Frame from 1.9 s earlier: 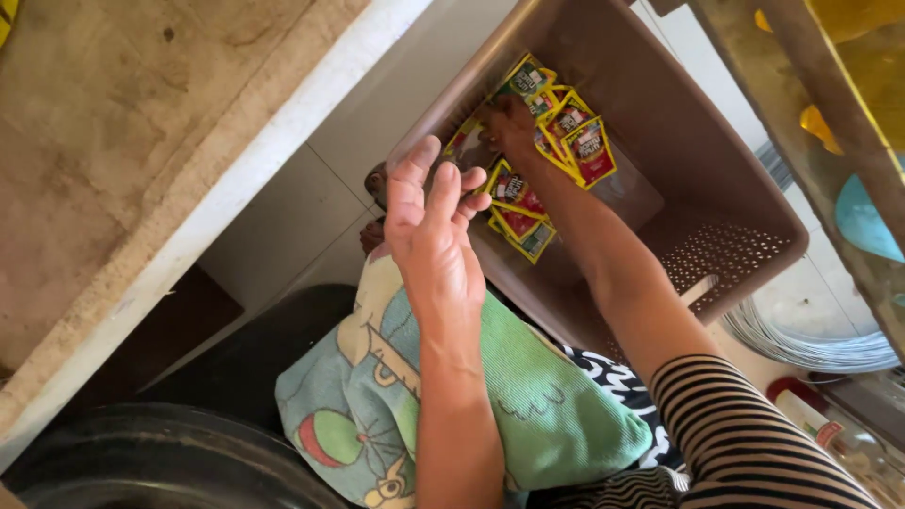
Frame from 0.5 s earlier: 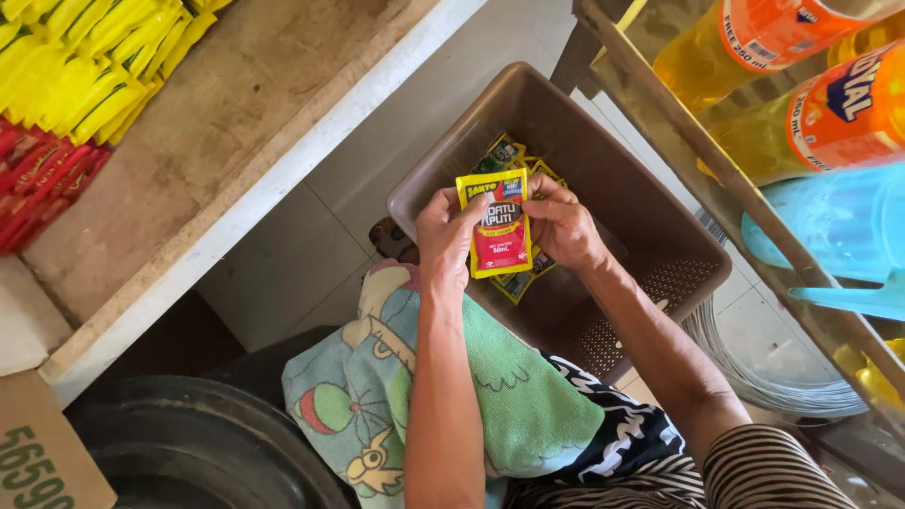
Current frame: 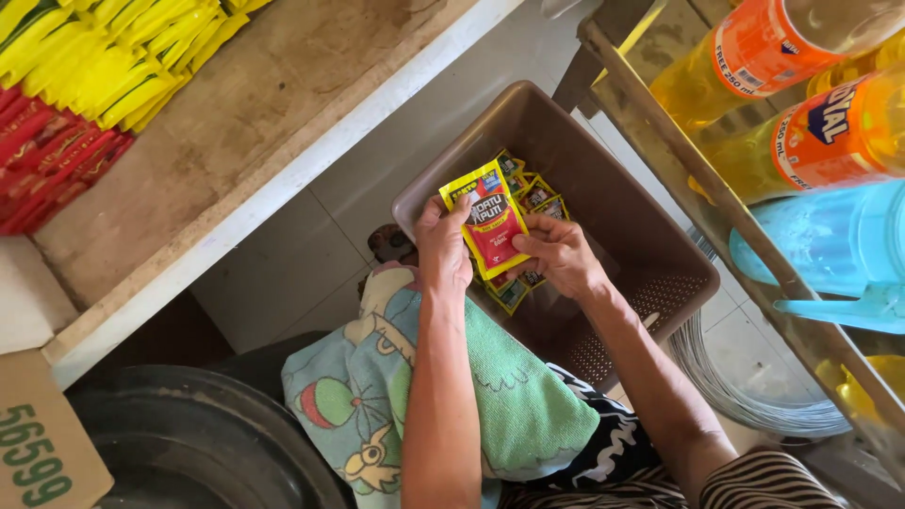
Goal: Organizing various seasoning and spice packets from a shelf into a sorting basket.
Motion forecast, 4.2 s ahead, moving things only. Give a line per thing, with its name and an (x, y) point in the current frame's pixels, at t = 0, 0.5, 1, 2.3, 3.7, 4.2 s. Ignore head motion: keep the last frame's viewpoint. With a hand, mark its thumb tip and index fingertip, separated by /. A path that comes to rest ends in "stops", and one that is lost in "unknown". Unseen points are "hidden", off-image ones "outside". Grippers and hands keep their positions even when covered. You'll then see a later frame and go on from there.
red and yellow Datu Puti soy sauce sachet: (488, 219) (489, 224) (491, 217) outside outside outside
left hand: (465, 195)/(462, 190) (473, 199)/(463, 183) (468, 196)/(467, 177) outside outside outside
right hand: (519, 236)/(507, 224) (529, 243)/(521, 235) (527, 235)/(521, 204) outside outside outside

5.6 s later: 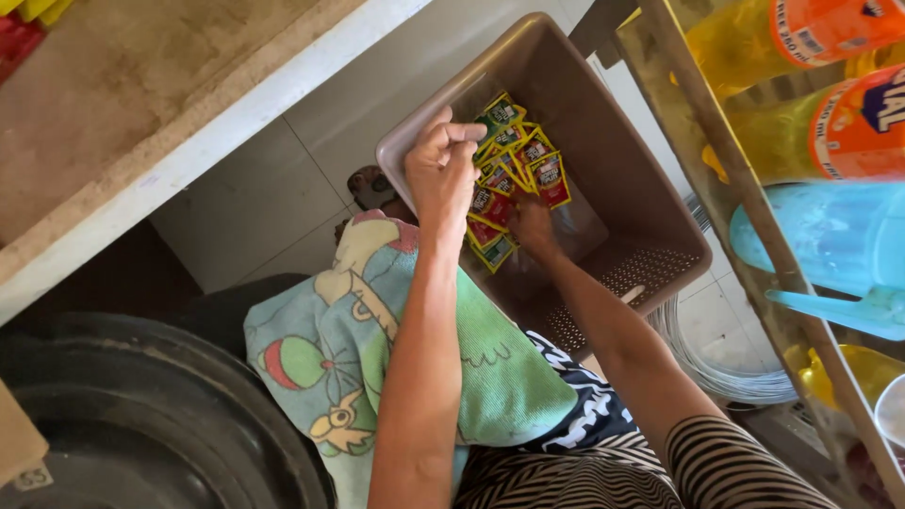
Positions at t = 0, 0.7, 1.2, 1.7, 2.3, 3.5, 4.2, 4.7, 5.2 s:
red and yellow Datu Puti soy sauce sachet: (495, 208) (497, 211) (495, 216) (519, 189) (523, 189) (527, 189) (522, 181) (519, 175) (522, 183)
left hand: (470, 144)/(478, 131) (487, 121)/(486, 114) (487, 126)/(487, 120) (505, 140)/(480, 121) (511, 155)/(510, 152) (522, 155)/(525, 147) (512, 146)/(513, 140) (489, 132)/(497, 142) (506, 152)/(508, 139)
right hand: (513, 212)/(511, 195) (487, 205)/(497, 192) (495, 213)/(502, 209) (525, 188)/(553, 151) (555, 167)/(560, 166) (562, 177)/(559, 170) (545, 201)/(540, 184) (542, 206)/(538, 174) (549, 215)/(546, 180)

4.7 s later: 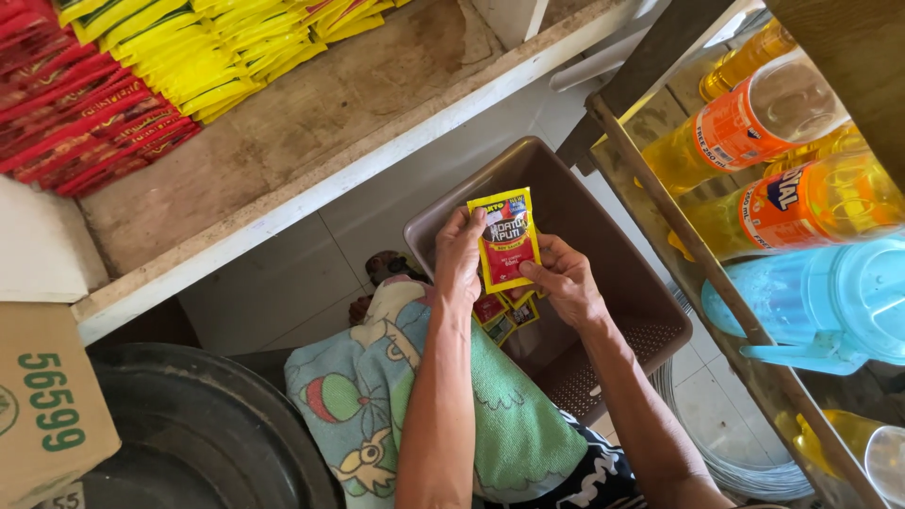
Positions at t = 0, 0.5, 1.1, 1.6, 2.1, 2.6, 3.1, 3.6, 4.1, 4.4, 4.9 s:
red and yellow Datu Puti soy sauce sachet: (505, 240) (507, 249) (502, 242) (490, 249) (451, 233) (400, 117) outside outside outside outside outside
left hand: (479, 208)/(486, 216) (493, 224)/(494, 214) (497, 255)/(475, 208) (480, 245)/(451, 204) (448, 221)/(401, 172) (408, 135)/(363, 82) (364, 14)/outside outside outside (403, 8)/outside (350, 42)/outside
right hand: (525, 264)/(520, 240) (531, 272)/(527, 245) (538, 262)/(535, 235) (553, 257)/(549, 226) (522, 241)/(522, 203) (478, 155)/(479, 126) (419, 52)/(418, 6) (397, 38)/outside (420, 77)/(421, 4) (439, 111)/(441, 47) (449, 169)/(454, 119)

